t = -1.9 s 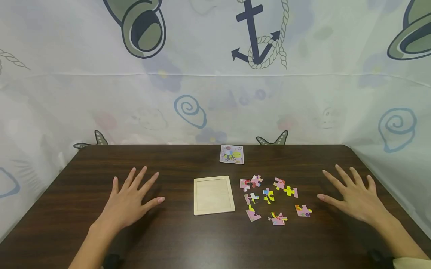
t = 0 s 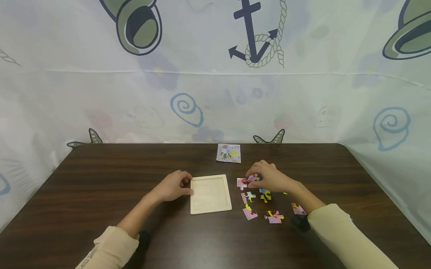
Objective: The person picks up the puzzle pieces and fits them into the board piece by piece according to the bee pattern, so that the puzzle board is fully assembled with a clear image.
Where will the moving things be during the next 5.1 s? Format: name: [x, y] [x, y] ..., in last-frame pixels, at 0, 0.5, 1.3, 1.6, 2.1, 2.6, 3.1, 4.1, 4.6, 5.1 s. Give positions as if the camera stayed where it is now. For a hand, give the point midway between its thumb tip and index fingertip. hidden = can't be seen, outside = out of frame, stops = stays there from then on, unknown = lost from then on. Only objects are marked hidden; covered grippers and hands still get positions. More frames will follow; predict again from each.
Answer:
pink corner puzzle piece with red patch: [242, 183] [242, 182] [241, 183] [241, 183] [238, 177] [220, 182] [208, 185] [202, 184] stops
right hand: [242, 182] [238, 185] [238, 185] [239, 184] [235, 179] [217, 183] [206, 185] [200, 186] stops

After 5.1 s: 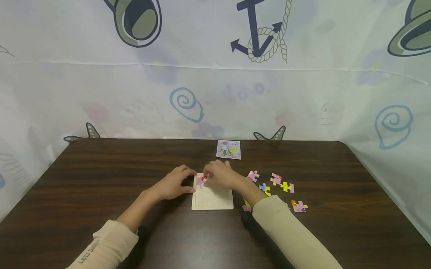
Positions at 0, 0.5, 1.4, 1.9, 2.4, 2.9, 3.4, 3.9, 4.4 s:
right hand: [199, 182] [205, 175] [242, 172] [250, 173] stops

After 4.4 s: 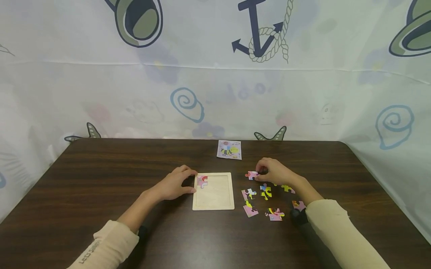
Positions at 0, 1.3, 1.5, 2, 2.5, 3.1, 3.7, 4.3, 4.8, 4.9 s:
pink edge puzzle piece with red tab: [252, 175] [220, 177] [216, 178] [213, 179] stops
right hand: [250, 176] [220, 178] [215, 179] [210, 181] stops

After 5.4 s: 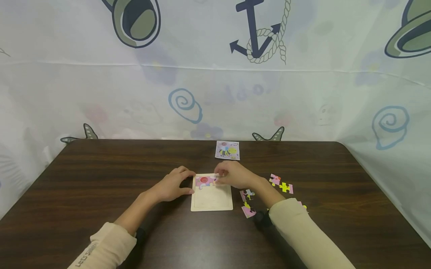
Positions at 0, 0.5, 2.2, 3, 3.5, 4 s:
right hand: [210, 179] [222, 176] [271, 178] stops

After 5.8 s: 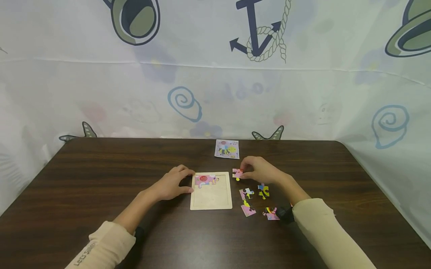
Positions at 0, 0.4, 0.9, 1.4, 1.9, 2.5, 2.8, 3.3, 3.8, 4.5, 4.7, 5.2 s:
pink corner puzzle piece with yellow tab: [238, 173] [225, 178] [221, 179] stops
right hand: [235, 174] [223, 178] [218, 179] [218, 180] [217, 180] [217, 180] [217, 180] [217, 181] [217, 181] [217, 180] [220, 178] [232, 180]

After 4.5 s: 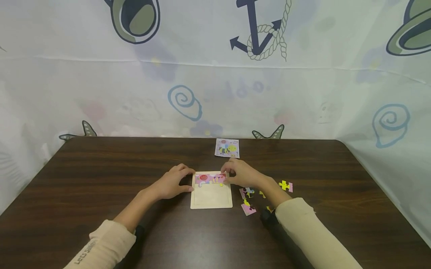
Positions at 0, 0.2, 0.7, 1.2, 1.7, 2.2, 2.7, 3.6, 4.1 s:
pink, white and yellow edge puzzle piece: [246, 192] [246, 192] [246, 192] [246, 192] [247, 192] [246, 192] [246, 191] [246, 189] [237, 185]
right hand: [217, 179] [220, 177] [233, 180] [242, 190] [243, 194] [242, 193] [242, 193] [242, 191] [234, 187]

